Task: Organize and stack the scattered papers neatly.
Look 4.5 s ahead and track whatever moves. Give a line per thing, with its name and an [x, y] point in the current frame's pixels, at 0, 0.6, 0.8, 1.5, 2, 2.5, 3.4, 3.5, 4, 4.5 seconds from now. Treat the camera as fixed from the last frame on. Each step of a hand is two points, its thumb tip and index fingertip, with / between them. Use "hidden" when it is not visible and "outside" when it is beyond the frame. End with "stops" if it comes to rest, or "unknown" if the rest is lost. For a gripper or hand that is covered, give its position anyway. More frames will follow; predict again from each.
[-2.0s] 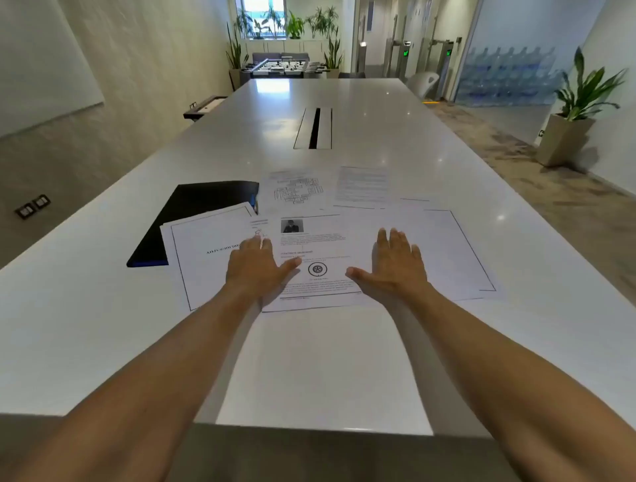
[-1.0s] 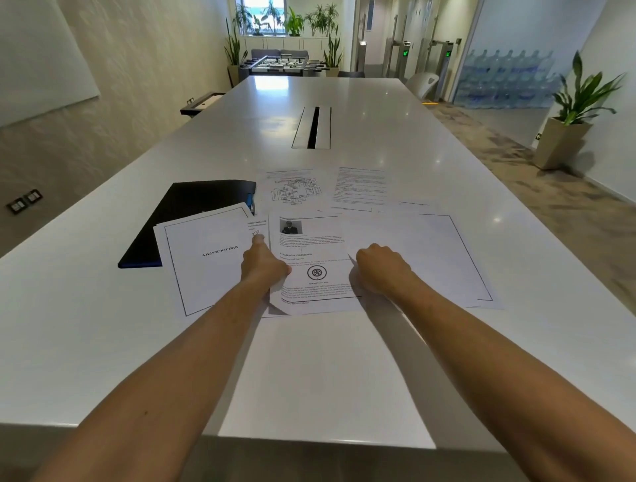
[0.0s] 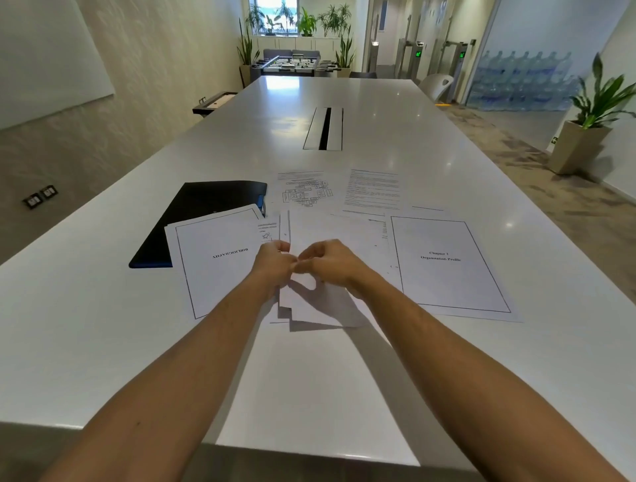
stack of printed papers: [328, 273] [324, 246] [323, 277] [332, 273] [341, 260] [350, 288] [376, 173] [376, 178] [395, 196] [396, 258]
bibliography title sheet: [221, 257] [221, 257] [221, 257] [225, 257] [226, 195] [341, 173] [381, 182] [381, 187] [397, 199] [399, 259]
sheets with round car icons: hidden hidden hidden hidden hidden hidden [337, 289] [337, 289] [337, 289] [318, 264]
left hand: [297, 260]/[293, 247] [281, 226]/[272, 205] [281, 253]/[275, 249] [222, 271]/[170, 264] [224, 180]/[218, 174] [289, 182]/[282, 168] [331, 181]/[310, 165] [334, 183]/[303, 159] [311, 206]/[285, 198] [303, 268]/[256, 243]
right hand: [294, 267]/[298, 261] [365, 220]/[368, 231] [357, 250]/[369, 252] [368, 251]/[373, 242] [376, 246]/[380, 236] [395, 246]/[396, 234] [421, 184]/[432, 161] [417, 187]/[440, 159] [426, 209]/[435, 194] [425, 260]/[449, 250]

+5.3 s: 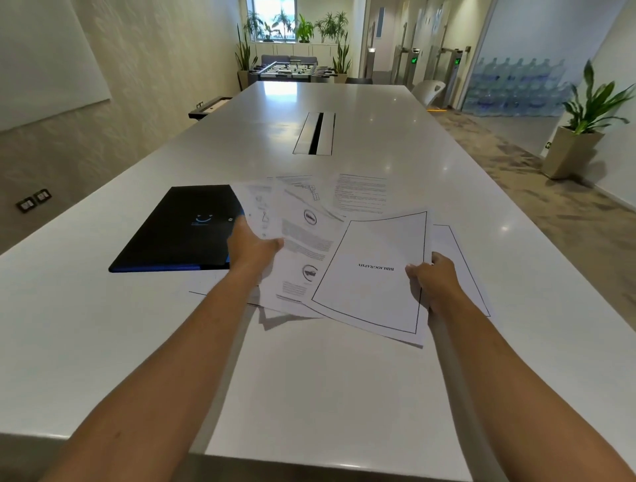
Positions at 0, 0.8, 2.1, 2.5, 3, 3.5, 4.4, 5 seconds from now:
stack of printed papers: [376, 273] [339, 265] [343, 209] [340, 209] [319, 266] [314, 278] stops
sheets with round car icons: [296, 246] [342, 255] [340, 207] [339, 205] [317, 260] [311, 269] stops
Chapter 2 title sheets: [462, 266] [462, 266] [462, 266] [462, 266] [422, 265] [416, 264] [406, 257] [413, 248]
left hand: [281, 241]/[258, 221] [300, 240]/[290, 228] [306, 208]/[288, 182] [308, 198]/[295, 186] [289, 248]/[283, 236] [282, 257]/[278, 247] stops
right hand: [407, 270]/[418, 259] [383, 261]/[377, 255] [373, 221]/[393, 191] [387, 203]/[400, 192] [432, 282]/[474, 275] [431, 284]/[453, 277] [435, 254]/[434, 261] [438, 255]/[456, 251]

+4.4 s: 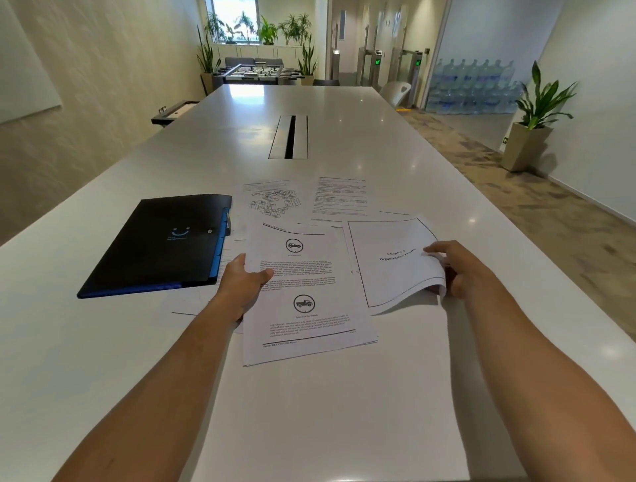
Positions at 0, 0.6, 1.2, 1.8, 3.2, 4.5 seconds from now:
stack of printed papers: [303, 286] [303, 286] [300, 288] [303, 292] [340, 218] [386, 251]
Chapter 2 title sheets: [396, 260] [402, 250] [403, 180] [326, 290] [348, 232] [390, 252]
bunch of text pages: [194, 303] [194, 303] [194, 303] [194, 303] [194, 303] [268, 270]
left hand: [270, 269]/[265, 259] [271, 270]/[265, 261] [270, 271]/[266, 262] [253, 252]/[263, 264] [310, 209]/[287, 177] [292, 319]/[278, 265]
right hand: [422, 254]/[421, 261] [424, 255]/[441, 250] [441, 159]/[443, 147] [356, 289]/[367, 275] [377, 219]/[399, 181] [414, 256]/[432, 236]

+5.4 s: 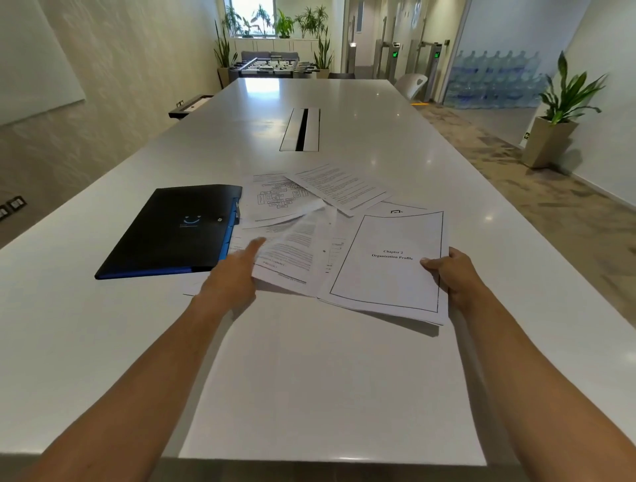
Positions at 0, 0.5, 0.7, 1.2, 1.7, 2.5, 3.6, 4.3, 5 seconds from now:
stack of printed papers: [390, 261] [383, 260] [369, 268] [366, 281] [356, 273] [353, 185] [336, 204] [254, 281] [251, 290]
Chapter 2 title sheets: [391, 258] [383, 257] [369, 264] hidden hidden hidden hidden hidden hidden
bunch of text pages: [283, 253] [299, 219] [341, 212] [367, 264] [359, 261] [353, 185] [336, 204] [255, 281] [253, 290]
sheet with hexagonal logo: [397, 211] [397, 211] [397, 211] [397, 211] [397, 211] hidden hidden [347, 235] [348, 239]
left hand: [253, 287]/[264, 239] [275, 216]/[277, 220] [323, 234]/[325, 221] [384, 271]/[356, 268] [334, 267]/[302, 247] [310, 207]/[300, 190] [308, 198]/[294, 182] [225, 266]/[225, 255] [221, 272]/[217, 263]
right hand: [421, 263]/[425, 253] [412, 259]/[413, 250] [401, 265]/[401, 258] [427, 248]/[395, 260] [387, 274]/[382, 261] [393, 219]/[402, 192] [370, 213]/[381, 187] [326, 272]/[352, 239] [355, 265]/[364, 235]

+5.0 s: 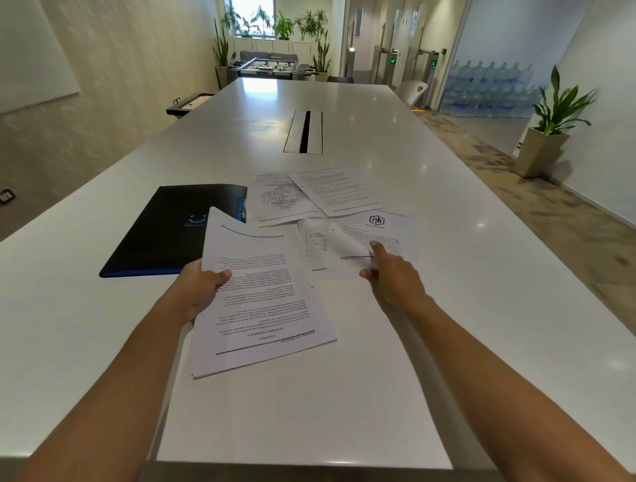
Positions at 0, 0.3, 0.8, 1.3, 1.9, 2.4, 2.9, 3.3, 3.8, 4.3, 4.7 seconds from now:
stack of printed papers: [258, 291] [258, 292] [260, 291] [265, 305] [257, 289] [250, 288] [250, 286] [260, 281] stops
bunch of text pages: [258, 291] [258, 292] [260, 291] [263, 316] hidden hidden hidden hidden hidden hidden hidden
sheet with hexagonal logo: [368, 244] [366, 243] [366, 241] [273, 258] [257, 277] [250, 276] [251, 275] [261, 271] stops
right hand: [363, 268]/[373, 239] [388, 275]/[371, 250] [408, 260]/[381, 245] [310, 299]/[279, 282] [298, 275]/[300, 251] [310, 221]/[323, 198] [306, 219]/[313, 206] [307, 214]/[314, 210] [315, 218]/[312, 202] [313, 207]/[311, 200] [313, 206]/[320, 211]

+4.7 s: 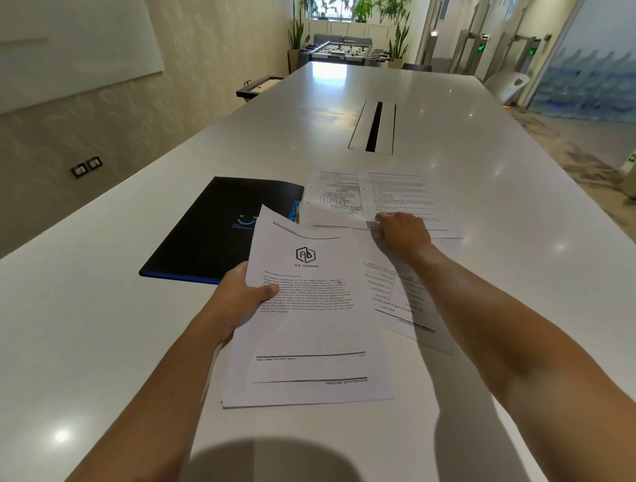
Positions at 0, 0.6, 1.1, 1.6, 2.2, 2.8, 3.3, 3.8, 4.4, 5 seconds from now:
stack of printed papers: [306, 308] [300, 314] [306, 303] [301, 265] [303, 273] stops
single text sheet: [407, 203] [348, 235] [305, 290] [300, 256] stops
sheet with diagram: [336, 197] [336, 197] [336, 197] [336, 197] [350, 198] [348, 199] [347, 198] [348, 195] [336, 197] [338, 195]
left hand: [277, 284]/[270, 266] [272, 279]/[268, 268] [282, 282]/[272, 261] [272, 252]/[263, 230] [271, 261]/[261, 240] stops
right hand: [377, 222]/[386, 228] [327, 273]/[322, 271] [248, 371]/[260, 362] [395, 228]/[407, 234] [373, 237]/[382, 233] [378, 232]/[391, 219] [379, 231]/[399, 214] [371, 233]/[395, 217] [366, 230]/[376, 221] [366, 227]/[380, 213]

